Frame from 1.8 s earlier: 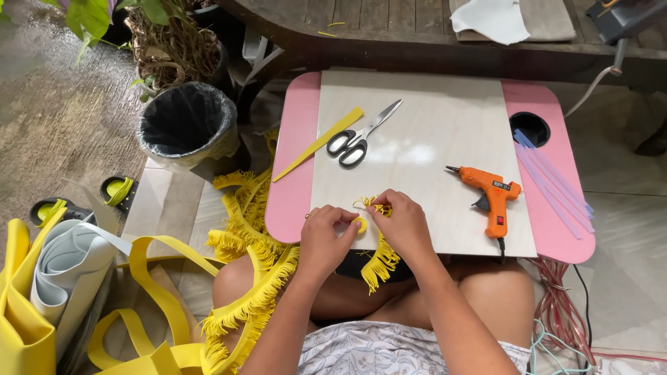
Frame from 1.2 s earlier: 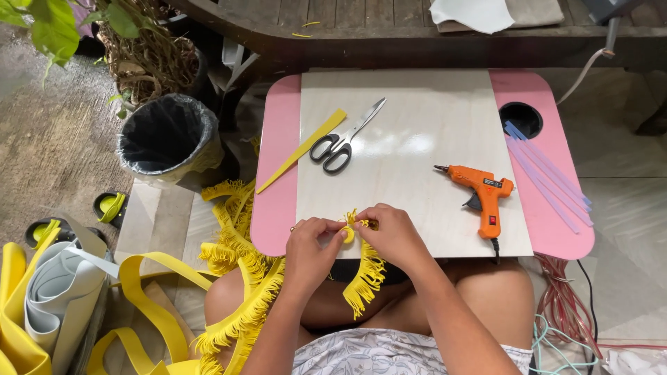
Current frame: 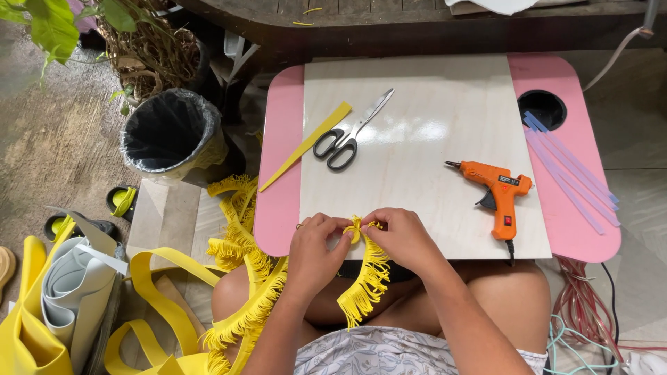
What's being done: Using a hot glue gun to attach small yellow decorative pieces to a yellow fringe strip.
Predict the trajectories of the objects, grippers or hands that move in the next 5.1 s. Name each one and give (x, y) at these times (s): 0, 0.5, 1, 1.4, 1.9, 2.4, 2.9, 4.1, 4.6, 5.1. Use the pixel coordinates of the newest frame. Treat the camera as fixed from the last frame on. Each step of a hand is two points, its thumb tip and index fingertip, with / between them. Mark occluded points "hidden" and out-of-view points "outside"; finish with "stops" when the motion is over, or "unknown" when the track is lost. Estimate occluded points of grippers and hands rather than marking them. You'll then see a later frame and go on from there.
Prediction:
short yellow fringe strip: (374, 267) (377, 268) (358, 262) (356, 254) (362, 250) (358, 258) (398, 277) (392, 374) (389, 361) (389, 303)
small yellow foam coil: (352, 234) (353, 233) (354, 234) hidden hidden hidden hidden hidden hidden (372, 273)
left hand: (350, 234)/(350, 227) (352, 233)/(352, 225) (353, 235)/(350, 228) (353, 236)/(348, 231) (355, 236)/(346, 234) (352, 242)/(343, 240) (368, 302)/(362, 283) outside (369, 373)/(361, 352) (362, 284)/(363, 259)
right hand: (372, 232)/(365, 228) (374, 233)/(366, 229) (372, 233)/(366, 231) (371, 229)/(365, 229) (388, 237)/(380, 206) (366, 250)/(375, 213) (407, 284)/(433, 239) (413, 365)/(415, 341) (404, 347)/(402, 336) (394, 285)/(399, 240)

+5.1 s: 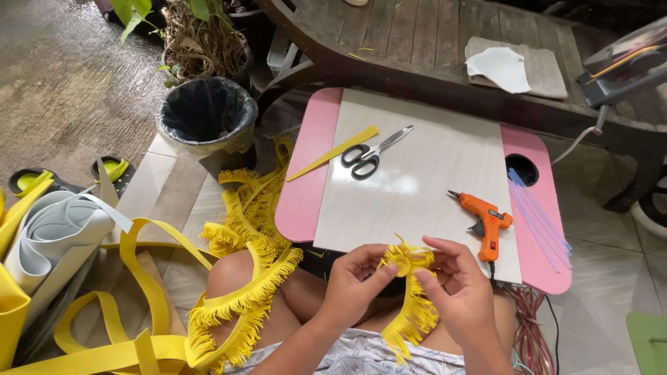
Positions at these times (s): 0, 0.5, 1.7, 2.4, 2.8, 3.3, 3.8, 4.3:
short yellow fringe strip: (413, 293) (405, 288) (437, 283) (461, 291) (481, 299) (477, 295) (456, 277) (452, 290)
small yellow foam coil: (400, 266) (395, 270) hidden (428, 275) (442, 293) (442, 286) (426, 278) (416, 283)
left hand: (392, 272)/(394, 252) (389, 274)/(388, 253) (395, 270)/(391, 263) (408, 290)/(405, 272) (397, 281)/(386, 283) (184, 252)/(174, 257) (176, 153)/(185, 152) (408, 280)/(421, 273)
right hand: (418, 278)/(427, 242) (402, 293)/(415, 259) (413, 292)/(416, 275) (426, 286)/(438, 266) (449, 301)/(462, 284) (464, 307)/(476, 293) (428, 296)/(440, 274) (418, 298)/(424, 273)

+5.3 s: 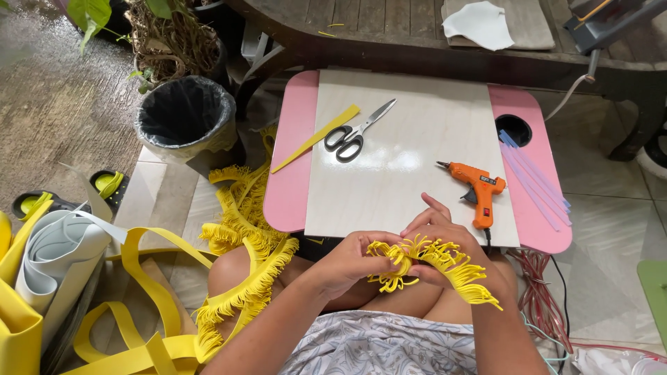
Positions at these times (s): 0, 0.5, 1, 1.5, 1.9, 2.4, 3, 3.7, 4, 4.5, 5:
short yellow fringe strip: (436, 257) (421, 240) (330, 201) (344, 205) (351, 215) (360, 224) (360, 230) (364, 228) (363, 230) (313, 197) (344, 212)
small yellow foam coil: (400, 260) (392, 248) (331, 228) (344, 237) (347, 245) (348, 250) (348, 252) (350, 251) (348, 249) (314, 232) (339, 245)
orange hot glue gun: (479, 181) (479, 181) (476, 180) (485, 178) (468, 255) (441, 257) (441, 261) (438, 265) (425, 270) (494, 194) (472, 183)
left hand: (397, 267)/(407, 248) (393, 247)/(395, 231) (325, 222)/(327, 220) (334, 236)/(342, 226) (338, 243)/(344, 230) (341, 250)/(345, 238) (342, 253)/(345, 241) (344, 252)/(346, 238) (342, 250)/(343, 235) (306, 235)/(312, 225) (327, 244)/(336, 236)
right hand: (405, 272)/(402, 247) (406, 249)/(409, 238) (473, 203)/(493, 193) (486, 203)/(487, 199) (462, 276)/(460, 250) (426, 276)/(434, 251) (426, 280)/(429, 258) (426, 285)/(427, 257) (423, 289)/(421, 254) (489, 212)/(505, 210) (466, 196)/(491, 195)

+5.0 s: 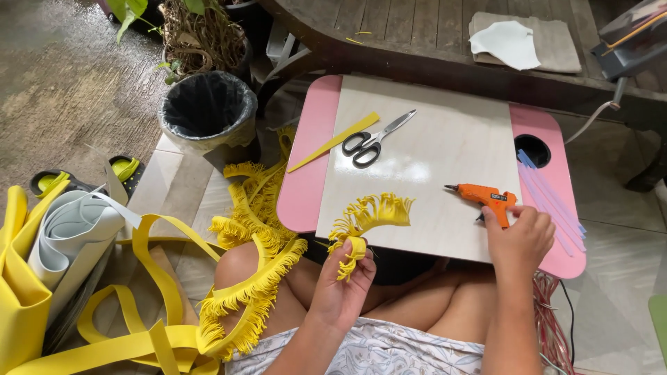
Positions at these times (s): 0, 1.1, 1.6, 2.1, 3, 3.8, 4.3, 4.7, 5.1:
short yellow fringe strip: (365, 216) (390, 244) (390, 243) (386, 248) (375, 246) (371, 248) (376, 240) (380, 239) (372, 246)
left hand: (346, 245)/(354, 238) (362, 254)/(367, 240) (363, 252)/(368, 239) (364, 252)/(368, 242) (359, 247)/(362, 242) stops
right hand: (486, 211)/(511, 213) (391, 254)/(392, 246) (392, 253)/(392, 244) (387, 256)/(388, 250) (381, 256)/(380, 245) (373, 260)/(371, 245) (384, 252)/(382, 246) (389, 251)/(385, 240) (375, 255)/(374, 245)

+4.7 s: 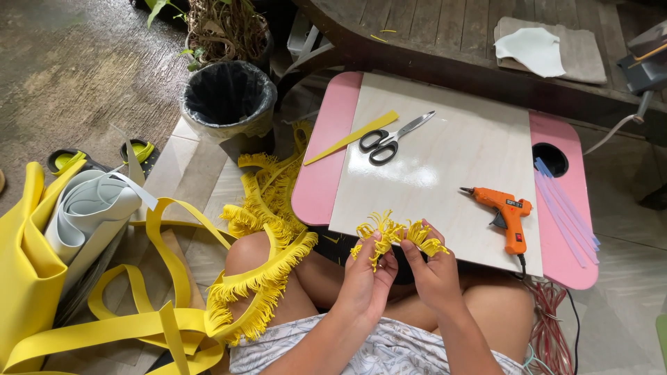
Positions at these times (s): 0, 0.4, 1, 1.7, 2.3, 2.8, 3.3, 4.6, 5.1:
short yellow fringe strip: (396, 234) (389, 240) (394, 271) (413, 240) (413, 241) (402, 244) (424, 241) (421, 263) (423, 260)
left hand: (374, 236)/(377, 233) (372, 236)/(378, 234) (392, 254)/(399, 241) (393, 247)/(396, 229) (401, 248)/(395, 229) (396, 244)/(389, 228) (397, 248)/(401, 228) (415, 266)/(419, 245) (416, 266)/(414, 248)
right hand: (405, 247)/(401, 236) (392, 250)/(391, 239) (400, 272)/(402, 266) (413, 259)/(417, 240) (419, 250)/(417, 247) (408, 267)/(406, 237) (414, 262)/(419, 229) (415, 281)/(422, 267) (421, 270)/(430, 258)

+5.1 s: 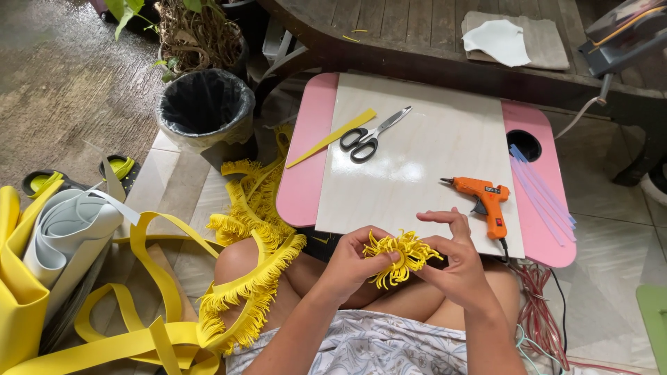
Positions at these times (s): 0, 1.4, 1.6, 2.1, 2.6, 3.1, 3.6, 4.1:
short yellow fringe strip: (403, 255) (387, 238) (381, 235) (380, 234) (393, 259) (356, 238) (245, 228) (280, 244)
left hand: (397, 261)/(394, 244) (382, 245)/(381, 234) (378, 240)/(379, 230) (378, 240)/(377, 231) (393, 260)/(382, 246) (355, 238)/(350, 231) (244, 230)/(251, 222) (279, 248)/(287, 232)
right hand: (402, 265)/(410, 253) (409, 247)/(401, 251) (402, 251)/(394, 242) (390, 263)/(393, 239) (404, 280)/(403, 256) (428, 258)/(434, 243) (438, 247)/(435, 236) (270, 183)/(252, 145)

